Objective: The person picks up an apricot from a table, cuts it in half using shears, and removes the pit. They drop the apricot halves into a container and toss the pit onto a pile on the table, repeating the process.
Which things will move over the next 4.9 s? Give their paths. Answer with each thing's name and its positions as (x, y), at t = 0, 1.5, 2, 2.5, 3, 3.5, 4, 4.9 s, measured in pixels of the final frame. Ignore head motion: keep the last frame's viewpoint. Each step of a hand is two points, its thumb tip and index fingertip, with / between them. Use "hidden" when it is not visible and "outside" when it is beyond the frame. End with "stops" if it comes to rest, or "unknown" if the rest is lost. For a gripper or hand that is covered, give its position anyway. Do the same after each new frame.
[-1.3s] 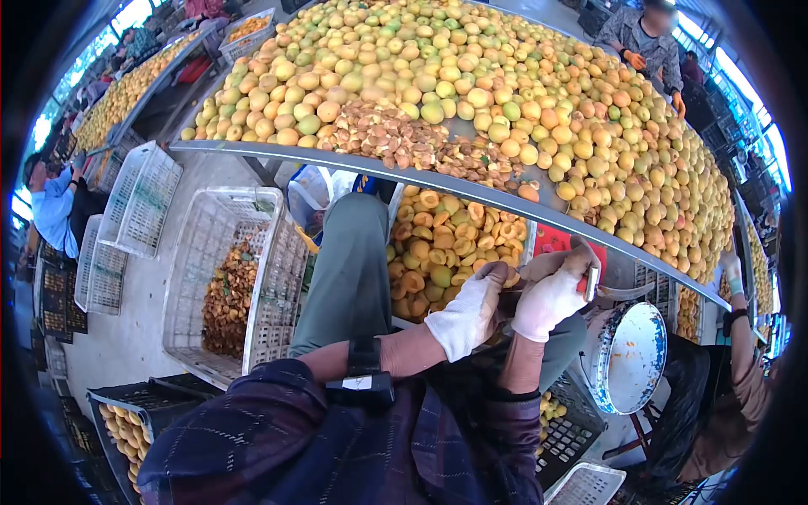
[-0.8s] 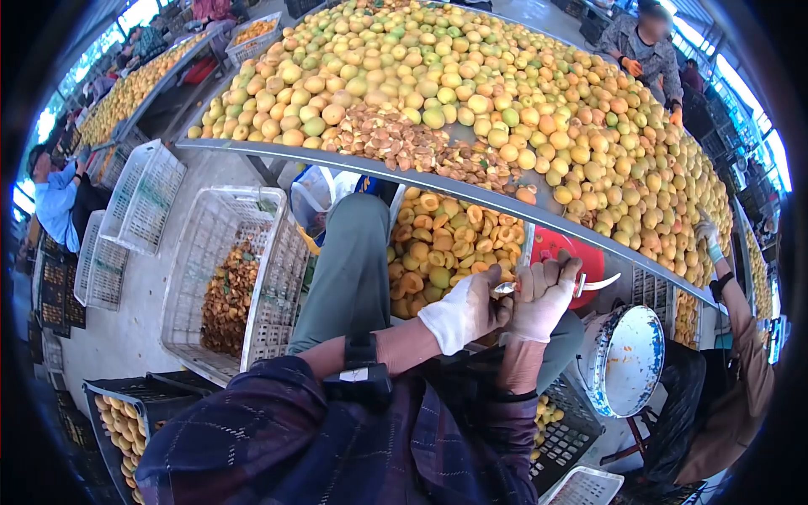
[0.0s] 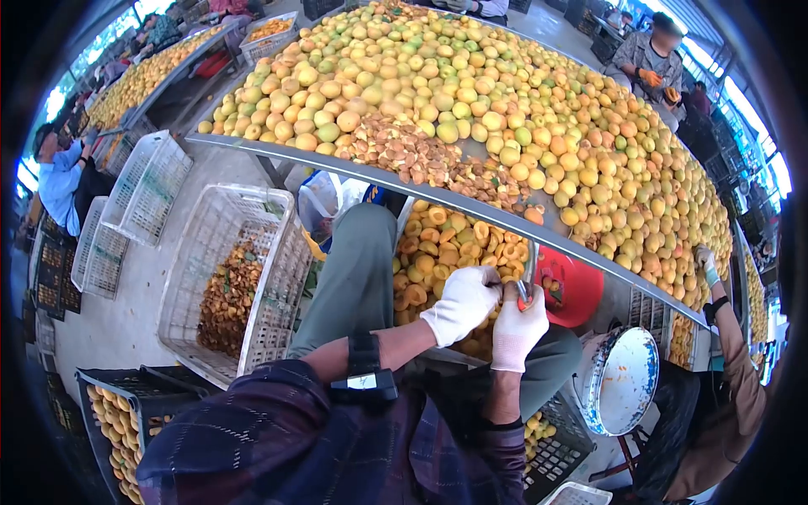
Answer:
red-handled curved cutting tool: (525, 292) (560, 299) (550, 303) (528, 318) (526, 325) (518, 333) (521, 335) (618, 331)
orange apricot: (534, 215) (526, 268) (520, 263) (520, 283) (522, 292) (519, 304) (524, 306) (520, 323)
left hand: (502, 286)/(498, 285) (523, 264)/(539, 251) (507, 254)/(526, 254) (512, 274)/(528, 277) (521, 302)/(526, 289) (522, 320)/(530, 300) (524, 319)/(534, 306) (521, 297)/(532, 319)
right hand: (515, 285)/(522, 285) (534, 297)/(547, 276) (536, 304)/(545, 285) (518, 320)/(525, 309) (517, 324)/(510, 319) (511, 329)/(498, 327) (520, 332)/(502, 332) (647, 325)/(620, 290)

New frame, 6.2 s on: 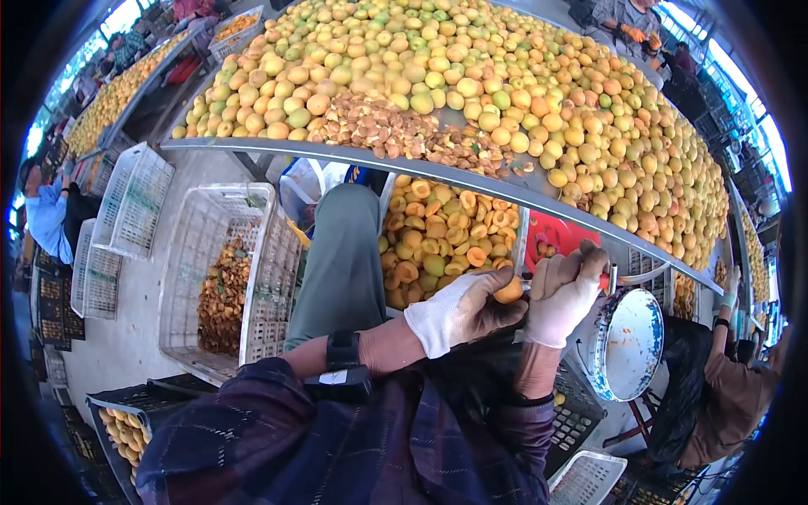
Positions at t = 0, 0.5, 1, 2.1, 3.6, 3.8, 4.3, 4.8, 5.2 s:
red-handled curved cutting tool: (603, 280) (589, 268) (587, 272) (595, 295) (518, 259) (534, 257) (504, 270) (556, 267) (555, 272)
orange apricot: (508, 288) (505, 289) (501, 278) (508, 277) (489, 255) hidden hidden hidden hidden
yellow apricot: hidden hidden hidden hidden hidden hidden hidden (535, 179) (511, 219)
left hand: (506, 269)/(519, 282) (512, 278)/(522, 279) (504, 247)/(510, 254) (504, 268)/(514, 259) (498, 246)/(496, 249) (504, 251)/(500, 245) (518, 149)/(521, 127) (538, 199)/(543, 169) (508, 236)/(517, 201)
right hand: (606, 250)/(578, 242) (589, 243)/(570, 239) (579, 241)/(563, 237) (597, 255)/(581, 245) (507, 246)/(515, 242) (514, 243)/(508, 250) (487, 268)/(487, 263) (535, 253)/(535, 242) (520, 265)/(532, 242)

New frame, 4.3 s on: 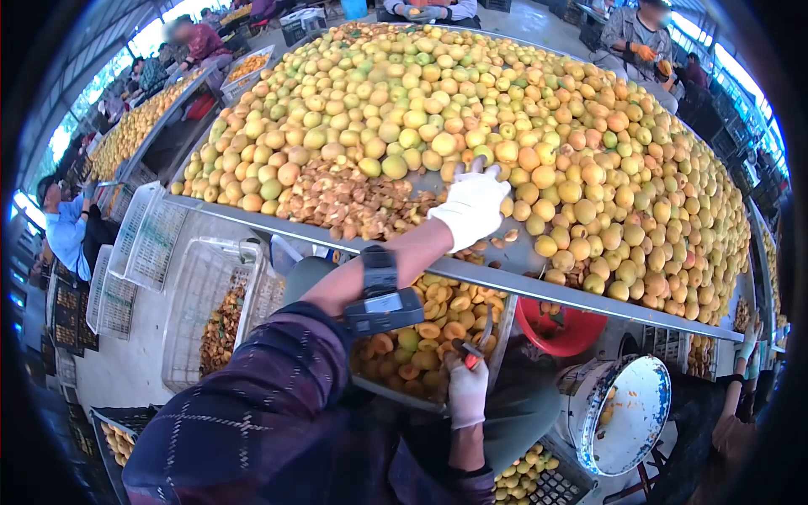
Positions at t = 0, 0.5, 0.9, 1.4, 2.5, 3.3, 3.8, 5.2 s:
red-handled curved cutting tool: (472, 355) (515, 368) (492, 390) (477, 389) (455, 397) (454, 404) (456, 414) (539, 421)
yellow apricot: hidden (485, 275) (432, 337) (433, 378) (434, 362) (442, 385) (449, 390) (442, 398)
left hand: (493, 218)/(498, 191) (484, 302)/(501, 258) (421, 361)/(448, 311) (421, 365)/(447, 368) (410, 362)/(464, 354) (422, 387)/(464, 367) (439, 407)/(469, 387) (436, 372)/(460, 390)
right hand: (452, 353)/(455, 345) (489, 353)/(496, 337) (448, 381)/(474, 350) (438, 399)/(468, 350) (434, 404)/(452, 387) (442, 404)/(440, 389) (448, 417)/(445, 400) (553, 382)/(516, 382)

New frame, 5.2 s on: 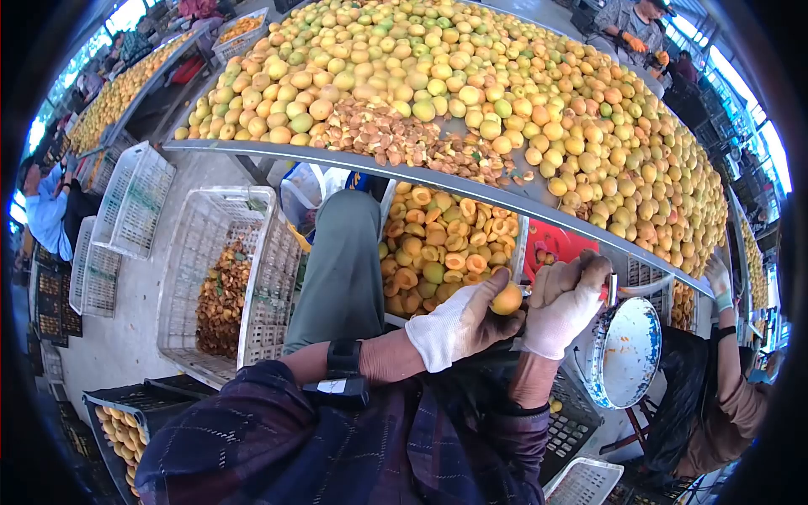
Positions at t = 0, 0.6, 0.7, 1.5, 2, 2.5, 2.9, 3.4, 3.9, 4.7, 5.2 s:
red-handled curved cutting tool: (603, 292) (577, 276) (568, 272) (581, 279) (560, 266) (569, 245) (571, 258) (551, 266) (579, 278) (593, 290) (578, 263)
yellow apricot: (506, 298) (497, 283) (493, 283) (502, 285) (493, 295) (483, 241) (488, 261) (490, 246) (501, 276) (509, 280) (507, 288)
left hand: (503, 270)/(519, 290) (503, 271)/(506, 260) (503, 293)/(503, 264) (500, 256)/(519, 268) (508, 295)/(505, 278) (483, 216)/(485, 237) (482, 236)/(494, 247) (488, 227)/(491, 239) (495, 253)/(505, 261) (500, 258)/(511, 259) (501, 261)/(513, 268)
right hand: (610, 256)/(581, 262) (568, 246)/(550, 249) (553, 241)/(539, 244) (572, 244)/(554, 248) (551, 240)/(533, 247) (561, 223)/(544, 232) (572, 227)/(551, 233) (539, 237)/(525, 247) (581, 243)/(563, 241) (596, 256)/(577, 254) (584, 237)/(569, 246)

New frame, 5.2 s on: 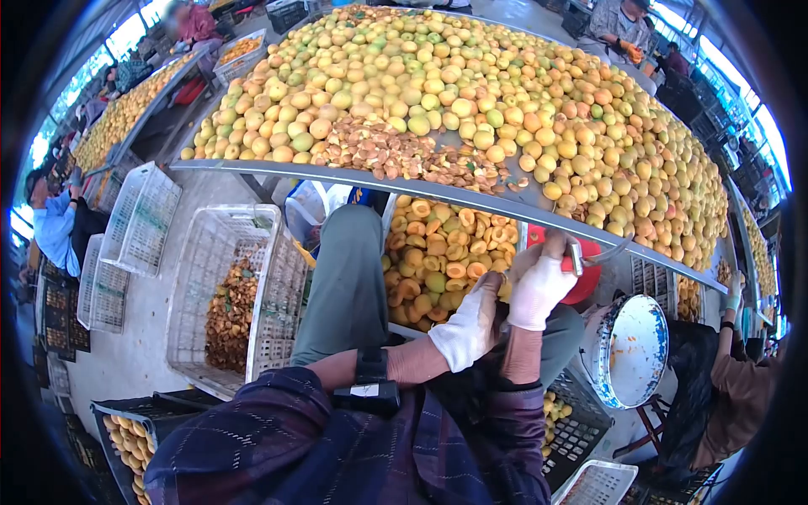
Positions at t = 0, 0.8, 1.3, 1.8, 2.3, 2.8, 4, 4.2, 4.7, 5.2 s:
red-handled curved cutting tool: (571, 260) (516, 272) (565, 267) (549, 251) (509, 259) (538, 266) (525, 272) (550, 265) (529, 277) (511, 281)
yellow apricot: (504, 290) (496, 294) (492, 296) (474, 251) (474, 274) (509, 254) hidden hidden hidden hidden
yellow-orange apricot: hidden hidden hidden hidden hidden hidden (511, 155) (517, 192) (515, 255) (493, 235)
left hand: (496, 264)/(509, 271) (496, 278)/(513, 277) (496, 268)/(501, 267) (464, 232)/(474, 240) (477, 282)/(479, 252) (470, 273)/(483, 225) (509, 171)/(516, 147) (514, 214)/(528, 180) (513, 276)/(528, 244) (479, 225)/(500, 239)
right hand: (575, 234)/(561, 245) (496, 250)/(502, 245) (559, 238)/(543, 240) (531, 226)/(522, 238) (483, 258)/(480, 250) (521, 254)/(514, 269) (507, 265)/(510, 261) (530, 255)/(523, 255) (549, 251)/(512, 266) (504, 284)/(510, 275)

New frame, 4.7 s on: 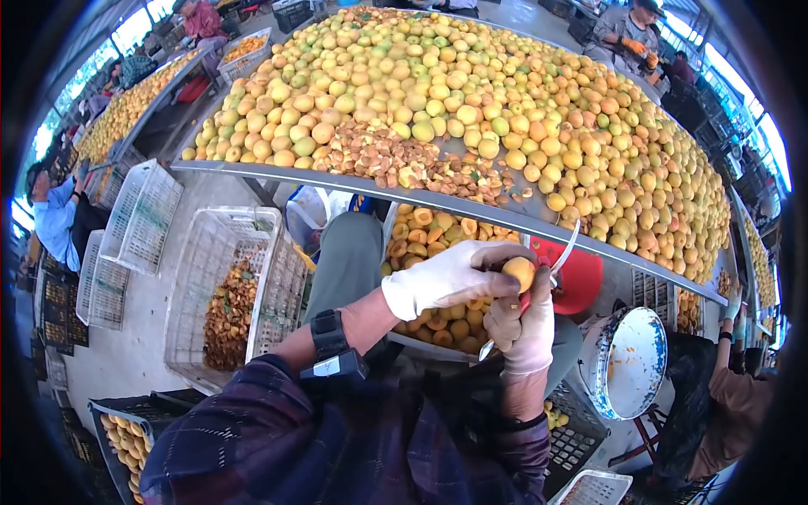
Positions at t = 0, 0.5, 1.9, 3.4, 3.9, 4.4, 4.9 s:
red-handled curved cutting tool: (530, 294) (512, 297) (511, 319) (612, 334) (610, 324) (572, 287) (589, 272)
yellow-orange apricot: (518, 273) (496, 250) (497, 296) (506, 308) (508, 310) (493, 284) (497, 260)
left hand: (515, 295)/(531, 261) (482, 240)/(503, 254) (495, 304)/(508, 287) (496, 281)/(521, 306) (495, 285)/(527, 309) (478, 249)/(505, 273) (490, 241)/(499, 259)
right hand: (552, 268)/(514, 283) (505, 301)/(512, 291) (502, 320)/(501, 313) (622, 300)/(602, 292) (612, 289)/(587, 289) (568, 262)/(551, 267) (587, 237)/(567, 248)

